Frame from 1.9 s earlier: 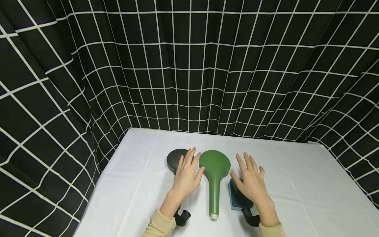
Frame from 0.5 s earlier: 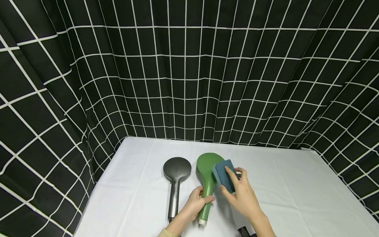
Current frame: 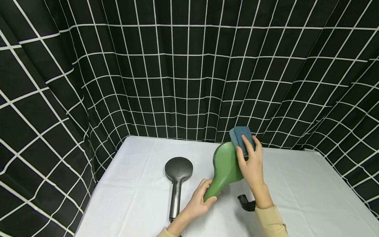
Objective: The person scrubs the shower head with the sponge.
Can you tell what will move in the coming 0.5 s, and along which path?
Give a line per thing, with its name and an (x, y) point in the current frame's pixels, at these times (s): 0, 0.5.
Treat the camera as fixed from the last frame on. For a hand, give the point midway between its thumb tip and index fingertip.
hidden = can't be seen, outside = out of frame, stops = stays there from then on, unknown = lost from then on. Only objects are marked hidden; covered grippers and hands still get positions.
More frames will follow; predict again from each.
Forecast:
green shower head: (224, 172) (228, 165)
blue sponge: (242, 142) (211, 168)
right hand: (240, 145) (217, 173)

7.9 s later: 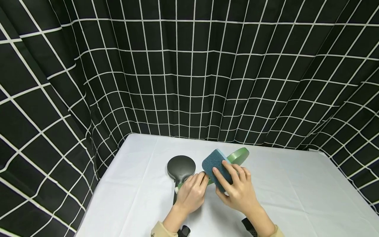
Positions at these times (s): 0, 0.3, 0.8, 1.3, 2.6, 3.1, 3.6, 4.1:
green shower head: (230, 161) (222, 169) (215, 164) (215, 170) (218, 169) (217, 168) (221, 171) (222, 173)
blue sponge: (218, 169) (243, 150) (243, 163) (230, 152) (235, 159) (242, 152) (246, 150) (238, 148)
left hand: (210, 176) (210, 175) (210, 174) (220, 182) (216, 183) (216, 181) (219, 184) (217, 185)
right hand: (223, 174) (241, 155) (246, 167) (232, 162) (238, 164) (243, 159) (247, 157) (241, 156)

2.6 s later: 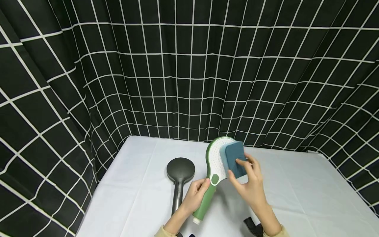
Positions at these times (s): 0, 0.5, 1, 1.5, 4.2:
green shower head: (217, 170) (216, 169) (220, 172) (221, 175) (209, 166)
blue sponge: (234, 160) (240, 153) (245, 151) (237, 149) hidden
right hand: (237, 166) (242, 160) (246, 158) (239, 157) unknown

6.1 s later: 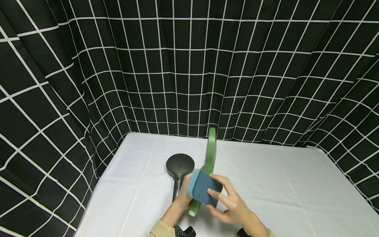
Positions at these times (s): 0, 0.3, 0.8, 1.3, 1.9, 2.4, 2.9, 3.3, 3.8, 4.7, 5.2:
green shower head: (210, 161) (208, 167) (203, 155) (201, 156) (206, 156) (210, 152) (206, 159) (207, 159) (212, 156) (208, 161) (212, 160)
blue sponge: (204, 188) (219, 154) (196, 198) (197, 194) (212, 163) (211, 172) (197, 207) (215, 163) (216, 170) (225, 163) (198, 208)
left hand: (211, 176) (213, 175) (205, 171) (205, 171) (208, 174) (210, 174) (207, 169) (209, 173) (209, 173) stops
right hand: (211, 198) (223, 167) (204, 202) (203, 203) (214, 177) (215, 184) (207, 209) (218, 178) (220, 182) (225, 177) (208, 215)

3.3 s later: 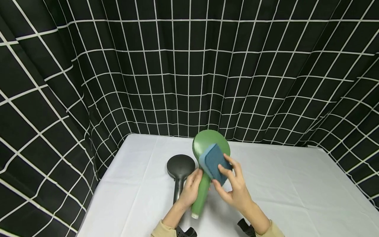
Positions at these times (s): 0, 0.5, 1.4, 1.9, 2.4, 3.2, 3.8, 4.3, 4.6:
green shower head: (205, 160) (211, 157) (207, 162) (211, 161) (213, 171) (216, 179) (208, 179) stops
blue sponge: (216, 164) (217, 171) (225, 164) (198, 209) (235, 173) (238, 192) stops
left hand: (210, 174) (209, 173) (204, 175) (207, 175) (214, 180) (219, 186) (210, 181) (179, 181) (183, 189)
right hand: (218, 179) (221, 183) (225, 177) (208, 216) (238, 178) (241, 195) stops

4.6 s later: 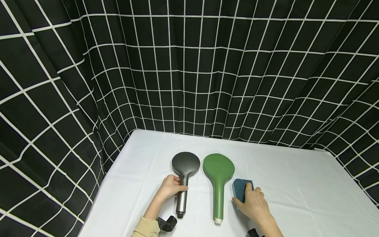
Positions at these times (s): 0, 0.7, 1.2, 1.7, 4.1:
dark gray shower head: (185, 174) (198, 159) (199, 163) (205, 163) (201, 151)
blue sponge: (242, 192) (197, 170) (210, 145) (220, 138) (198, 166)
left hand: (189, 187) (195, 176) (200, 175) (200, 176) (198, 172)
right hand: (245, 193) (203, 173) (211, 152) (217, 145) (207, 171)

